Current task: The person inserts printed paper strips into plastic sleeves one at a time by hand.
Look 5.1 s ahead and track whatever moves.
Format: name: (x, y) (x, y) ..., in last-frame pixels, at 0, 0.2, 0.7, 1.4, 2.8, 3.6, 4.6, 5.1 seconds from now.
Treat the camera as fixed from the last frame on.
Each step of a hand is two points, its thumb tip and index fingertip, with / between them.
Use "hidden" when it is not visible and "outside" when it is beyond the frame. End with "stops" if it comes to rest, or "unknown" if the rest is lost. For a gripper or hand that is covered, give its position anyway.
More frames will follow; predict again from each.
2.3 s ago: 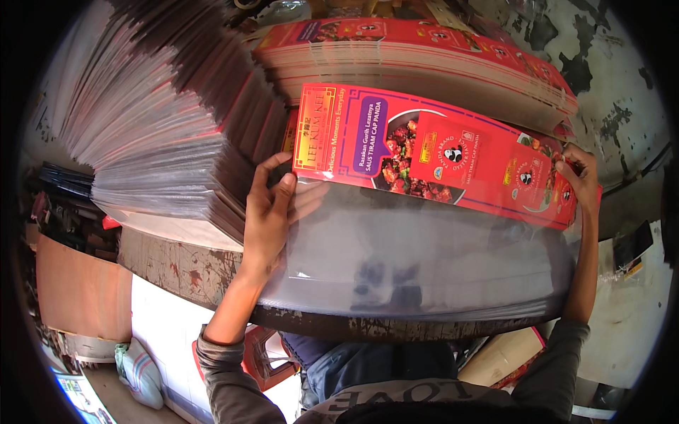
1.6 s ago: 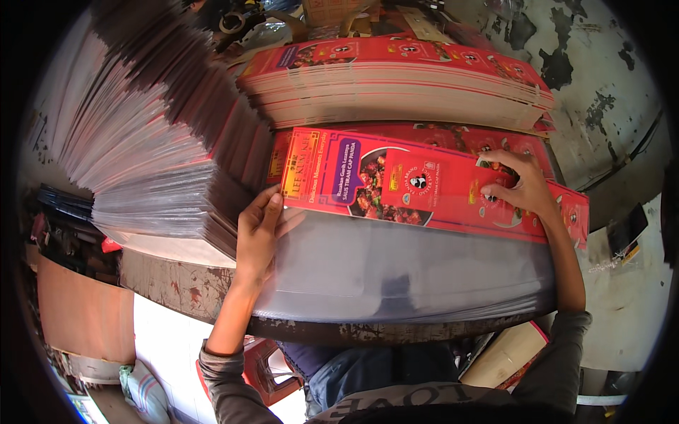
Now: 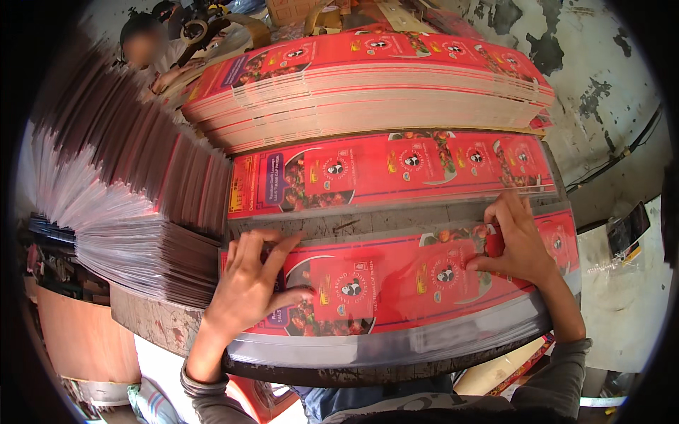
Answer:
red printed paper strip: (408, 279) (408, 283) (412, 287) (238, 185) stops
clear plastic sleeve: (408, 284) (408, 288) (412, 297) (386, 190) stops
red printed paper strip: (355, 47) (355, 47) (355, 47) (355, 47) (358, 37) (543, 6) outside (239, 11)
left hand: (308, 296)/(293, 238) (291, 271)/(276, 249) (280, 248)/(274, 242) (303, 235)/(287, 195) (328, 308)/(319, 252) (295, 275)/(289, 250) (287, 269)/(300, 266) (297, 262)/(296, 259)
right hand: (468, 268)/(493, 222) (477, 245)/(499, 218) (487, 218)/(497, 212) (415, 228)/(406, 188) (399, 48)/(427, 17) (562, 5)/(556, 17) outside (278, 29)/(335, 12)

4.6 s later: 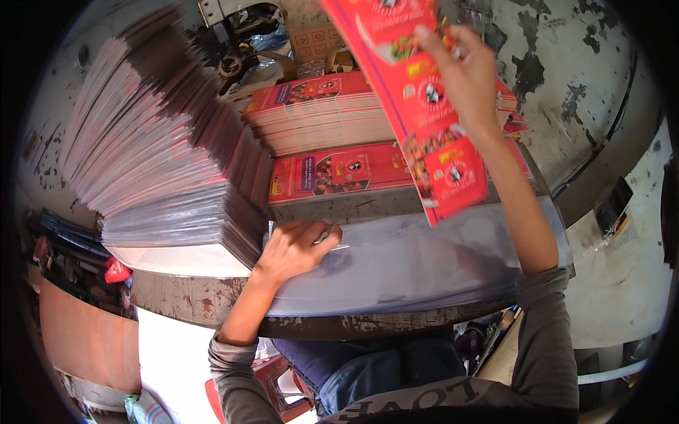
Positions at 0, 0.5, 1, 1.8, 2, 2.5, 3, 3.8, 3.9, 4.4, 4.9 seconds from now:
red printed paper strip: (403, 37) (305, 51) (382, 91) (420, 175) (419, 181) (422, 166) (415, 169) (425, 176) (424, 176) (424, 186) (432, 211)
clear plastic sleeve: (408, 260) (411, 261) (411, 254) (406, 249) (402, 254) (396, 243) (397, 245) (391, 245) (391, 245) (397, 250) (423, 259)
left hand: (321, 239)/(333, 232) (330, 231)/(330, 225) (330, 228)/(327, 224) (325, 217)/(302, 209) (317, 217)/(290, 201) (322, 226)/(293, 187) (308, 199)/(306, 190) (311, 201)/(306, 189) (310, 202)/(305, 189) (303, 201)/(303, 194) (327, 215)/(320, 174)
right hand: (406, 37)/(419, 41) (338, 66)/(362, 58) (445, 116)/(450, 108) (485, 163)/(493, 160) (486, 162)/(495, 162) (493, 154)/(501, 157) (483, 155)/(495, 156) (396, 159)/(410, 143) (397, 159)/(411, 142) (390, 176)/(409, 157) (373, 199)/(376, 174)

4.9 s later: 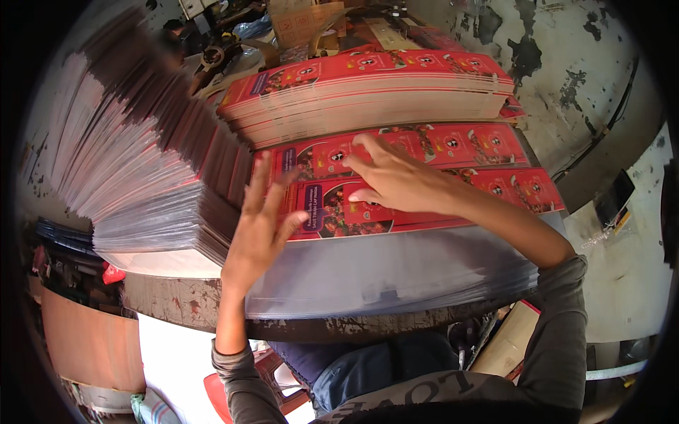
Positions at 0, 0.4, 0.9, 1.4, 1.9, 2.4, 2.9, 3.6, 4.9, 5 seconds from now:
red printed paper strip: (414, 204) (414, 196) (412, 202) (403, 211) (405, 226) (409, 247) (409, 247) (409, 253) (388, 169) (371, 153)
clear plastic sleeve: (403, 260) (411, 256) (408, 261) (403, 255) (404, 256) (408, 262) (410, 255) (410, 257) (388, 167) (371, 156)
left hand: (299, 213)/(289, 171) (324, 239)/(314, 191) (322, 231)/(304, 180) (313, 240)/(300, 190) (298, 229)/(293, 193) (294, 222)/(285, 216) (325, 258)/(303, 211) (319, 246)/(302, 222) (275, 198)/(262, 168) (289, 210)/(277, 176)
right hand: (349, 193)/(352, 166) (388, 420)/outside (486, 200)/(484, 160) (474, 220)/(481, 163) (475, 222)/(485, 175) (474, 225)/(495, 193) (480, 211)/(494, 196) (480, 202)/(494, 196) (451, 127)/(459, 123) (436, 115)/(444, 109)

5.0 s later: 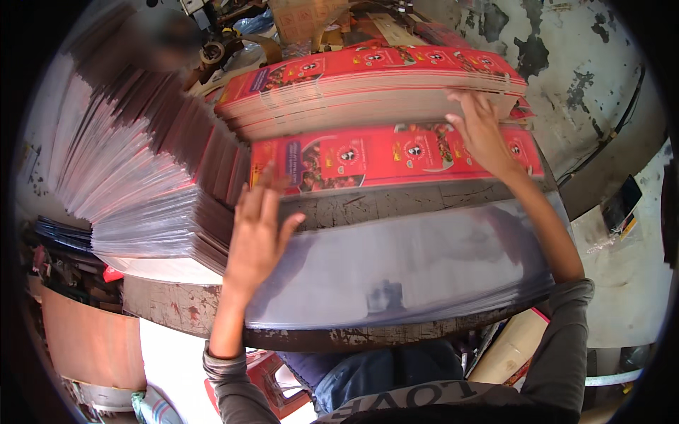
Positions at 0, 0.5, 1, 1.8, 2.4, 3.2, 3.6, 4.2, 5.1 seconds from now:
red printed paper strip: (355, 60) (355, 60) (353, 60) (395, 36) (462, 37) (243, 13) (308, 54) (409, 195) (390, 176)
clear plastic sleeve: (403, 267) (403, 267) (403, 267) (403, 267) (405, 261) (402, 263) (402, 263) (410, 268) (385, 261)
left hand: (293, 214)/(281, 179) (307, 228)/(291, 191) (306, 227)/(295, 195) (307, 232)/(294, 199) (323, 284)/(308, 230) (301, 246)/(303, 238) (298, 241)/(297, 245) (302, 257)/(281, 244) (271, 225)/(248, 206)
right hand: (448, 116)/(456, 110) (414, 184)/(412, 156) (394, 60)/(398, 44) (420, 48)/(452, 30) (501, 51)/(508, 62) (293, 8)/(315, 28) (383, 61)/(391, 74) (473, 161)/(485, 162) (486, 158)/(498, 159)

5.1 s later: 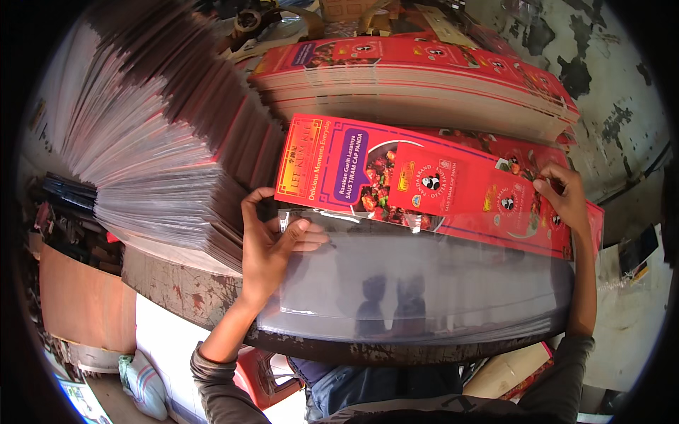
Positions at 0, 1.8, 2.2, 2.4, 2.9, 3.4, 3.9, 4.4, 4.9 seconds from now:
red printed paper strip: (451, 189) (448, 221) (470, 214) (457, 232) (457, 234) (445, 226) (440, 246) (441, 242) (442, 249)
clear plastic sleeve: (419, 273) (411, 277) (422, 277) (426, 282) (441, 288) (435, 280) (436, 286) (437, 281) (436, 280)
left hand: (302, 218)/(277, 191) (307, 211)/(279, 177) (306, 217)/(280, 178) (306, 210)/(294, 180) (377, 284)/(382, 208) (356, 273)/(351, 198) (343, 265)/(341, 200) (339, 258)/(339, 198) (353, 264)/(343, 198)
right hand: (534, 182)/(544, 185) (396, 194)/(419, 168) (417, 198)/(432, 154) (401, 226)/(415, 186) (478, 257)/(483, 183) (529, 254)/(544, 190) (538, 226)/(552, 214) (527, 252)/(541, 211) (526, 252)/(540, 213)

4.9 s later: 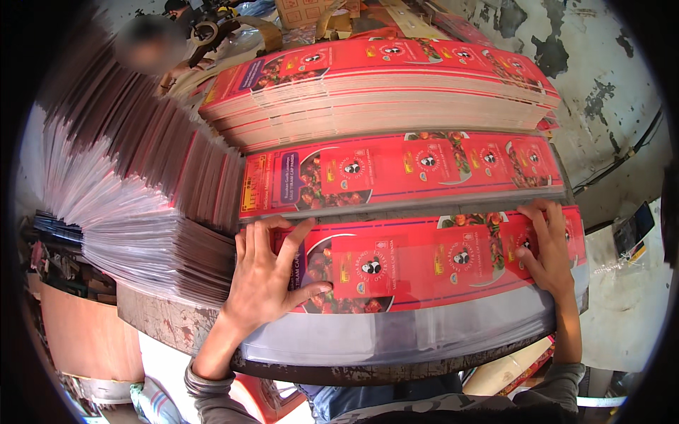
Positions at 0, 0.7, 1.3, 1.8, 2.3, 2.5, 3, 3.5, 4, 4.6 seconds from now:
red printed paper strip: (419, 262) (421, 285) (421, 285) (419, 286) (421, 296) (424, 284) (411, 166) (394, 165) stops
clear plastic sleeve: (416, 294) (421, 299) (420, 295) (419, 294) (420, 298) (424, 285) (410, 170) (394, 169) stops
red printed paper strip: (366, 53) (366, 53) (366, 53) (366, 53) (366, 53) (366, 53) (366, 53) (366, 53) (373, 50) (529, 9)
left hand: (327, 287)/(307, 223) (319, 289)/(298, 250) (310, 269)/(294, 257) (309, 265)/(296, 258) (305, 264)/(293, 257) (294, 245)/(281, 240) (328, 231)/(321, 183) (315, 223)/(301, 183) (319, 225)/(306, 187) (329, 300)/(310, 246)
right hand: (512, 253)/(525, 210) (506, 258)/(526, 225) (502, 265)/(523, 230) (510, 249)/(533, 239) (519, 236)/(528, 233) (530, 210)/(538, 207) (503, 185)/(504, 160) (453, 91)/(454, 70) (404, 47)/(431, 28) (557, 32)/(566, 29)

